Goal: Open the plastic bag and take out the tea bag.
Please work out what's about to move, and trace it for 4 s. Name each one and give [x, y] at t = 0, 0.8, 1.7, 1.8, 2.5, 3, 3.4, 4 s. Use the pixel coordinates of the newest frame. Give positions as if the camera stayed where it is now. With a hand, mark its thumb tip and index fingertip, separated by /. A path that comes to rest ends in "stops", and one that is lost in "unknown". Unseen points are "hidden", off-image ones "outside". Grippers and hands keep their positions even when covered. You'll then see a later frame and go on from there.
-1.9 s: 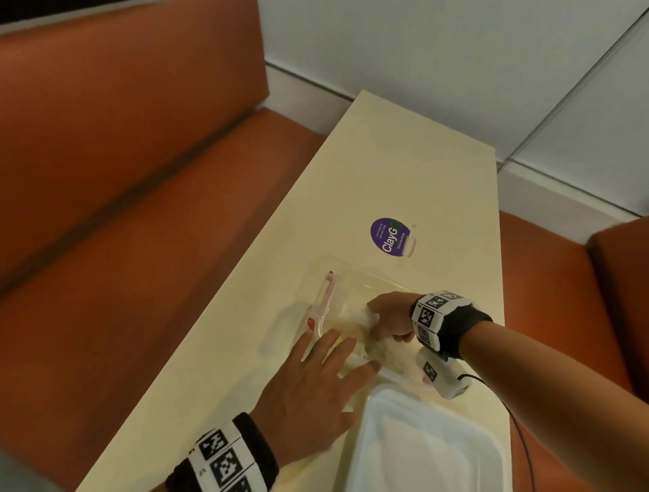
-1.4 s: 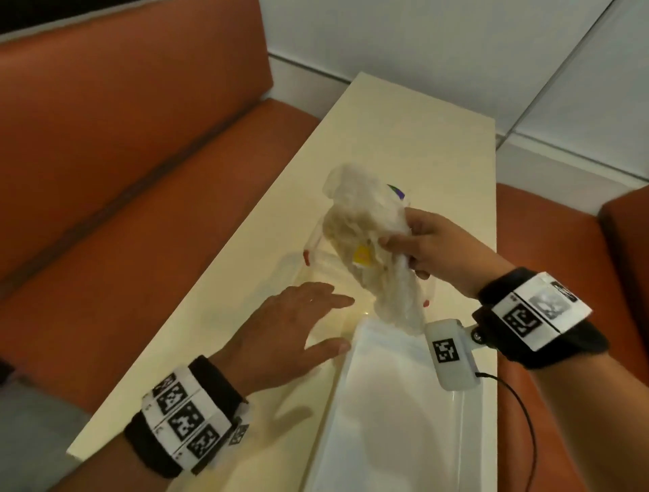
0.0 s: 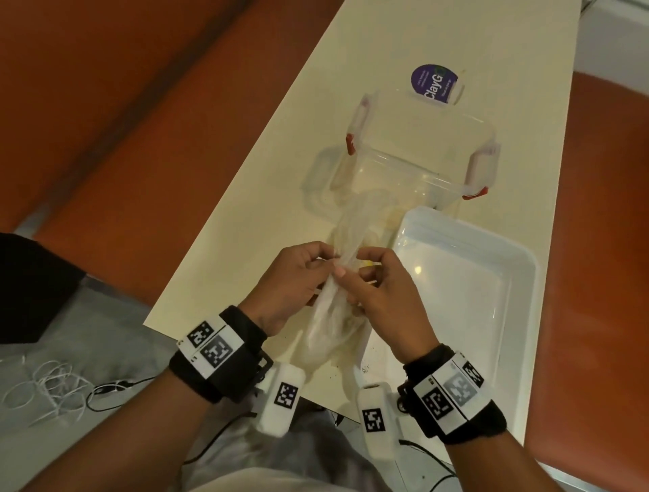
translucent plastic bag of tea bags: [342, 279] [345, 276] [382, 268] [383, 261] [371, 282] [359, 278] [364, 273] [358, 275]
left hand: [338, 261]/[347, 262] [337, 249]/[347, 243] [352, 211]/[365, 199] [324, 203]/[337, 193] [338, 260]/[325, 259] [321, 201]/[311, 234] [321, 234]/[324, 245] [302, 224]/[321, 221]
right hand: [339, 262]/[354, 253] [340, 271]/[360, 279] [412, 265]/[403, 262] [444, 250]/[429, 248] [411, 272]/[430, 246] [419, 281]/[428, 285] [435, 257]/[430, 259] [426, 249]/[397, 274]

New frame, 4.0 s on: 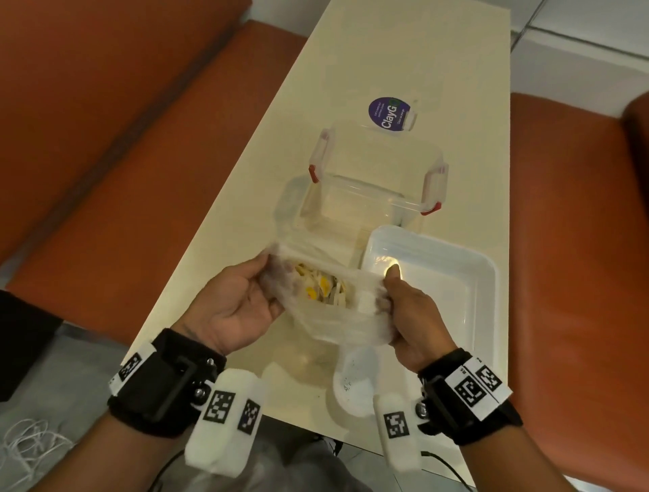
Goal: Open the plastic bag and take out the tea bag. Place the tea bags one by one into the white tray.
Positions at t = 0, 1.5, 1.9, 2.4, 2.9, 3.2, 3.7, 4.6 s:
translucent plastic bag of tea bags: [329, 294] [280, 285] [275, 277] [281, 269] [292, 271] [295, 273] [298, 282] [296, 273]
left hand: [270, 251]/[288, 246] [248, 248]/[244, 246] [230, 258]/[221, 265] [234, 239]/[251, 263] [254, 257]/[256, 263] [294, 277]/[304, 255] [286, 328]/[286, 257] [310, 299]/[309, 268]
right hand: [389, 263]/[366, 290] [348, 267]/[338, 267] [341, 232]/[338, 245] [339, 224]/[331, 244] [335, 214]/[328, 236] [323, 242]/[337, 217] [303, 311]/[326, 269] [332, 279]/[352, 263]

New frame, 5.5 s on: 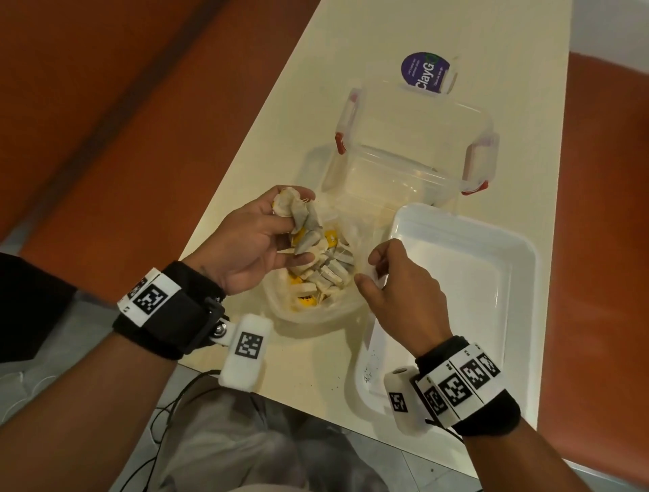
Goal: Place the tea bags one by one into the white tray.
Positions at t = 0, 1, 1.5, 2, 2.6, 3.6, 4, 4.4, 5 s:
tea bag with yellow tag: hidden [411, 252] [434, 257] [424, 243] [405, 230] [421, 227] stops
tea bag with yellow tag: hidden hidden hidden hidden hidden [395, 260] [421, 262] [437, 263] [432, 254]
tea bag with yellow tag: hidden hidden hidden hidden hidden [375, 245] [386, 244] [402, 281] [398, 260]
left hand: [300, 224]/[317, 199] [383, 244]/[390, 219] [430, 253]/[421, 253] [412, 250]/[405, 253] [394, 295]/[379, 282] [391, 256]/[397, 239] [400, 253]/[415, 234] [431, 250]/[433, 254] [436, 260]/[423, 247]
right hand: [359, 274]/[374, 262] [435, 259]/[433, 241] [441, 267]/[433, 258] [428, 242]/[422, 245] [412, 224]/[416, 229] [429, 231]/[425, 244] [431, 258]/[429, 258] [449, 257]/[447, 253] [443, 258]/[442, 256]

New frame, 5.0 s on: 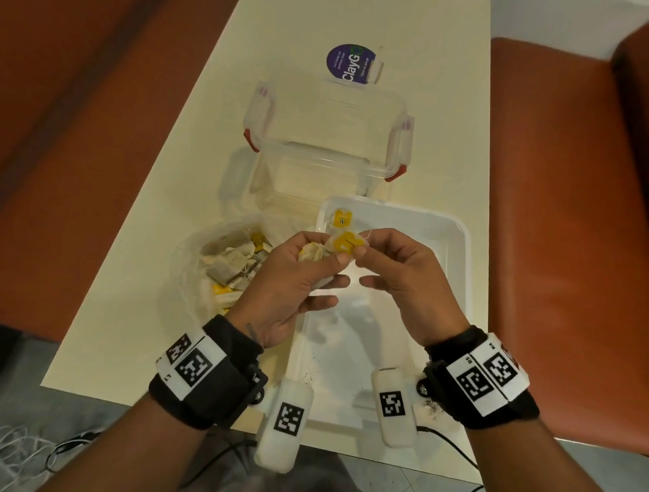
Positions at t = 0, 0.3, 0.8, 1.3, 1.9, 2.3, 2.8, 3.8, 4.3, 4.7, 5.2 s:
tea bag with yellow tag: [347, 246] [356, 244] [338, 241] [335, 239] [334, 231] stops
tea bag with yellow tag: [313, 256] [295, 265] [294, 278] [293, 276] [306, 269] [327, 280] [351, 283] [334, 252] [333, 247] [333, 247] hidden
left hand: [350, 252]/[339, 239] [324, 255]/[321, 248] [327, 272]/[321, 266] [325, 271]/[319, 267] [321, 274]/[314, 221] [345, 297]/[335, 224] [348, 281]/[351, 279] [290, 289]/[291, 284] [290, 286]/[289, 283] [227, 270]/[238, 259] [263, 281]/[279, 263]
right hand: [357, 248]/[356, 246] [361, 241]/[361, 239] [342, 243]/[346, 235] [340, 238]/[352, 230] [313, 266]/[308, 253] [340, 273]/[328, 273] [365, 256]/[345, 251] [341, 253]/[342, 250] [328, 261]/[351, 248] [332, 251]/[352, 244] [279, 269]/[300, 261]

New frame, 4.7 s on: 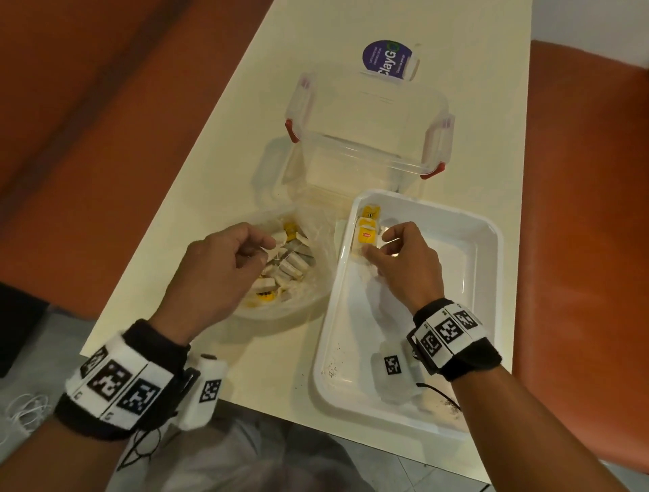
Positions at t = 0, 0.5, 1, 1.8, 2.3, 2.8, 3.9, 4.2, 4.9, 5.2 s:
tea bag with yellow tag: hidden hidden hidden [266, 221] [300, 234] [309, 234] [378, 260] [372, 245] [361, 261] [363, 253]
left hand: [265, 256]/[276, 246] [295, 269]/[311, 254] [287, 271]/[293, 260] [256, 224]/[274, 206] [302, 240]/[298, 214] [293, 214]/[320, 231] [374, 265]/[362, 261] [364, 251]/[349, 251] [328, 256]/[316, 265] [326, 256]/[316, 264]
right hand: [364, 245]/[383, 240] [313, 259]/[332, 252] [329, 252]/[335, 259] [328, 249]/[336, 249] [300, 245]/[312, 239] [326, 233]/[313, 228] [381, 247]/[366, 246] [380, 242]/[370, 245] [365, 263]/[367, 263] [366, 255]/[380, 249]

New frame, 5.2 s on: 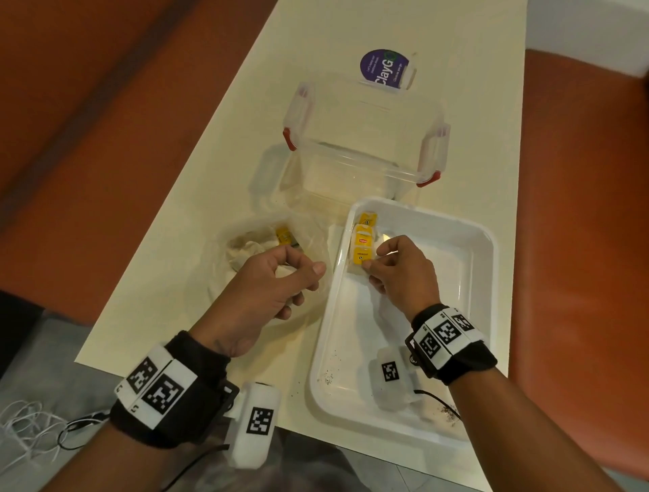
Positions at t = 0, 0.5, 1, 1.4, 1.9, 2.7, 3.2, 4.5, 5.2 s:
tea bag with yellow tag: hidden [287, 292] [278, 258] [297, 258] [322, 247] [346, 256] [362, 284] [353, 275] hidden
tea bag with yellow tag: hidden hidden hidden [307, 228] [299, 231] [303, 260] [288, 265] [293, 259] [332, 247]
left hand: [322, 264]/[312, 272] [315, 265]/[311, 263] [291, 234]/[310, 219] [300, 215]/[328, 210] [291, 212]/[314, 209] [345, 262]/[334, 264] [313, 266]/[310, 253] [291, 259]/[315, 235] [308, 230]/[339, 246]
right hand: [363, 262]/[377, 256] [353, 271]/[379, 268] [342, 254]/[351, 242] [303, 243]/[310, 257] [311, 247]/[331, 249] [349, 258]/[349, 254] [369, 282]/[370, 282] [347, 252]/[358, 245] [350, 244]/[343, 250]

